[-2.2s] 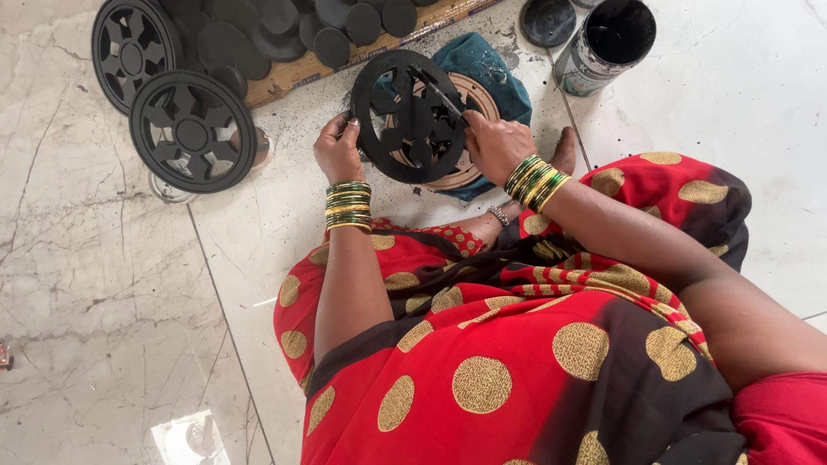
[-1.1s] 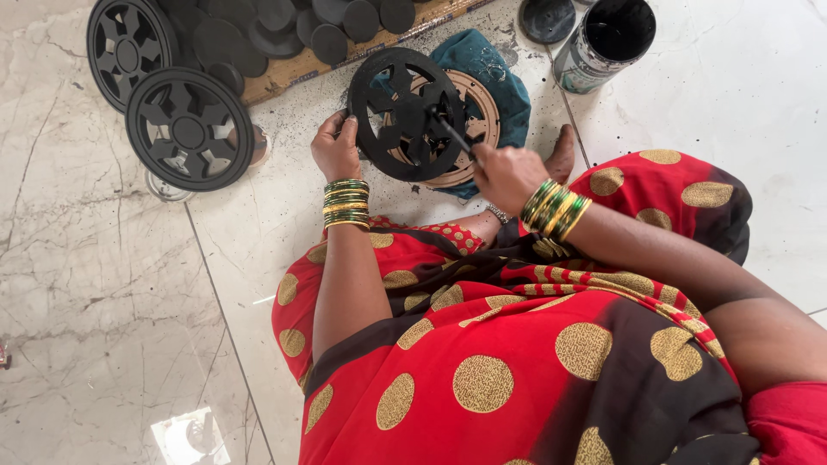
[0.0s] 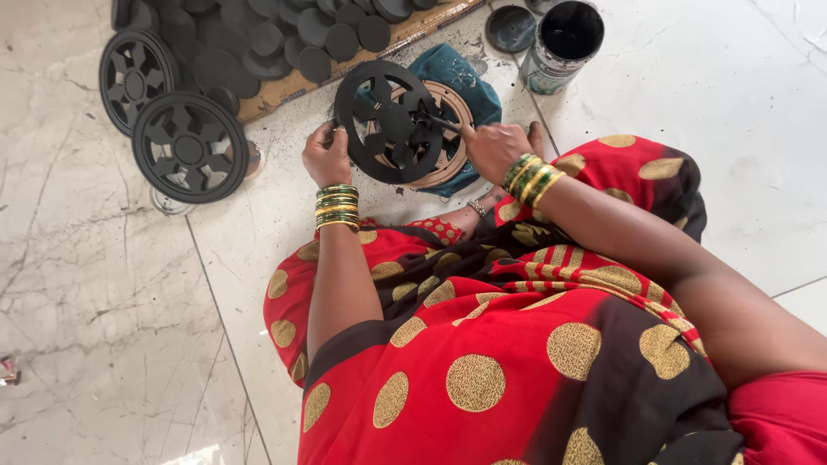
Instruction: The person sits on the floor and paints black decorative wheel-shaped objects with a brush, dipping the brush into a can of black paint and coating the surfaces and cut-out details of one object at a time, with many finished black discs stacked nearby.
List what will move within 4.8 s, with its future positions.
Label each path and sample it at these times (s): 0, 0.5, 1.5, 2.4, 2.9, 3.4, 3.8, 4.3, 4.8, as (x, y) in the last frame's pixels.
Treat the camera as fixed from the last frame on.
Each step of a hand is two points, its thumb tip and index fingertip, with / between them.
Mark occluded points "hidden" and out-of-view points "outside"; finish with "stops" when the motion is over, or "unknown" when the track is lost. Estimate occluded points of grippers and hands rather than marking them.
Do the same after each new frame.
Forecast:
black decorative cut-out wheel: (389, 123) (419, 132) (462, 125) (438, 120) (437, 123) (439, 126) stops
thin black paintbrush: (443, 123) (500, 131) (525, 157) (477, 156) (480, 157) (495, 142) (489, 139) (505, 114) (498, 120)
left hand: (341, 119)/(331, 113) (385, 125)/(368, 120) (435, 109)/(418, 98) (404, 122)/(394, 105) (400, 126)/(389, 108) (406, 126)/(394, 108) stops
right hand: (474, 143)/(477, 137) (530, 147)/(526, 141) (549, 161)/(540, 156) (522, 165)/(499, 163) (520, 162)/(509, 165) (527, 155)/(523, 154) (517, 151)/(517, 149) (523, 135)/(526, 138) (519, 129)/(517, 131)

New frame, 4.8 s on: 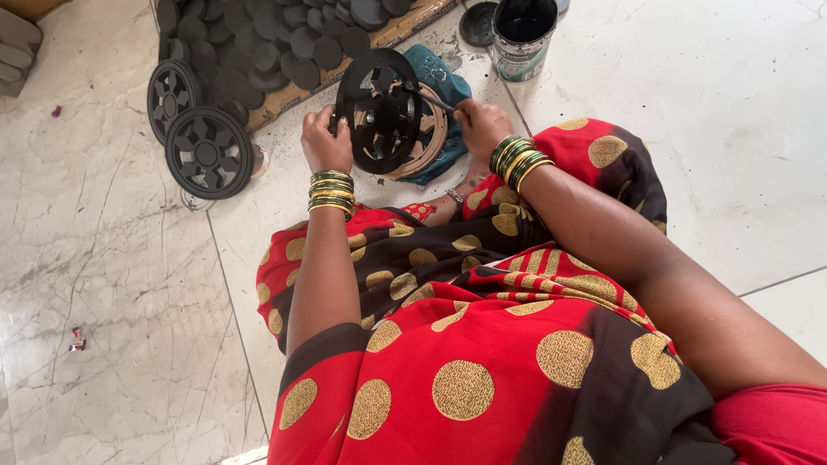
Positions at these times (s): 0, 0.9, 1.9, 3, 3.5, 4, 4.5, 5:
black decorative cut-out wheel: (379, 111) (381, 113) (375, 113) (376, 105) (371, 104) (372, 91) (397, 89) (378, 94)
thin black paintbrush: (437, 102) (443, 98) (407, 138) (415, 158) (434, 143) (462, 62) (452, 82) (432, 129)
left hand: (344, 115)/(333, 99) (348, 119)/(335, 102) (343, 113)/(330, 98) (342, 97)/(330, 85) (333, 94)/(324, 90) (356, 74)/(344, 64) (362, 88)/(368, 71) (351, 88)/(349, 75)
right hand: (455, 108)/(458, 111) (458, 103)/(460, 106) (447, 152)/(445, 146) (450, 169)/(455, 164) (458, 153)/(464, 152) (493, 77)/(493, 79) (483, 90)/(481, 92) (459, 130)/(460, 131)

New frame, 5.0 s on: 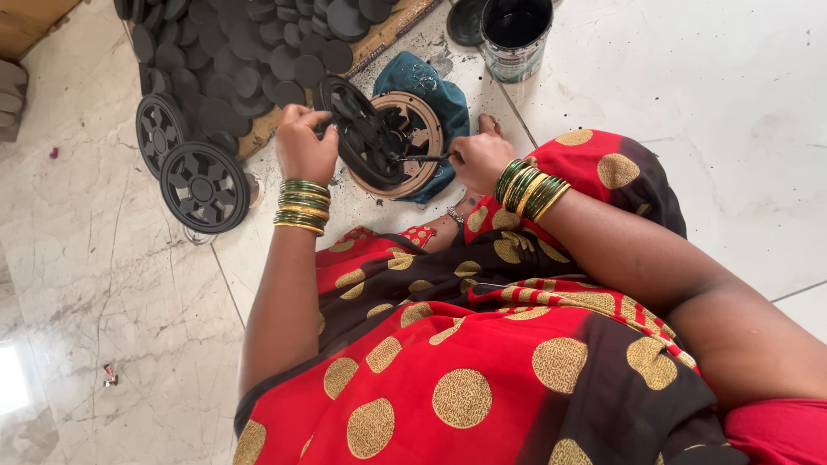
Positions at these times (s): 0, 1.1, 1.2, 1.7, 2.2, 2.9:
thin black paintbrush: (424, 158) (403, 145) (404, 153) (413, 152) (400, 162) (396, 196)
left hand: (332, 130)/(328, 117) (314, 126)/(300, 110) (312, 126)/(298, 110) (314, 128)/(300, 113) (314, 128)/(302, 113) (310, 129)/(295, 114)
right hand: (453, 157)/(454, 156) (421, 163)/(426, 162) (424, 172)/(429, 167) (431, 165)/(437, 165) (423, 181)/(428, 173) (426, 213)/(429, 200)

